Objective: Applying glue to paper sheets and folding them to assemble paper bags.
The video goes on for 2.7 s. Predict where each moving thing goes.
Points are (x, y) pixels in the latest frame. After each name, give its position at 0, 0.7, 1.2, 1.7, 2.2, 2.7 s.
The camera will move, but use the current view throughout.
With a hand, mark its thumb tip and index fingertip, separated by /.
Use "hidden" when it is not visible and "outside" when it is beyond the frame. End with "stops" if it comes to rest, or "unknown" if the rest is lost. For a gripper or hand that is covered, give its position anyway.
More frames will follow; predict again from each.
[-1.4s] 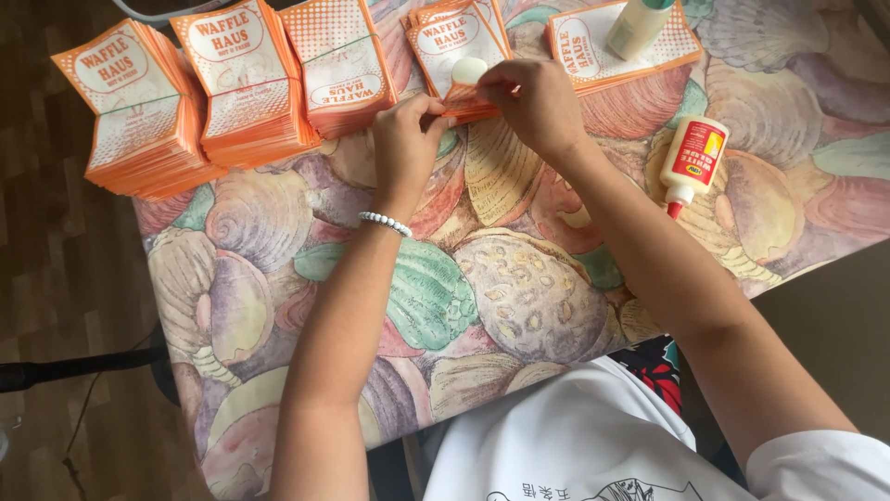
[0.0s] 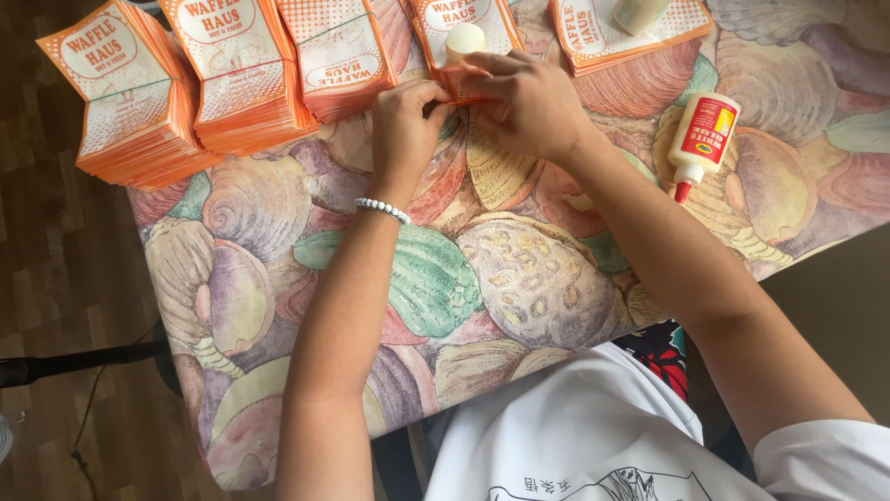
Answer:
right hand: (489, 102)/(463, 96) (473, 112)/(467, 99) (499, 77)/(475, 96) (476, 87)/(476, 84) (476, 89)/(475, 107) (487, 94)/(454, 81)

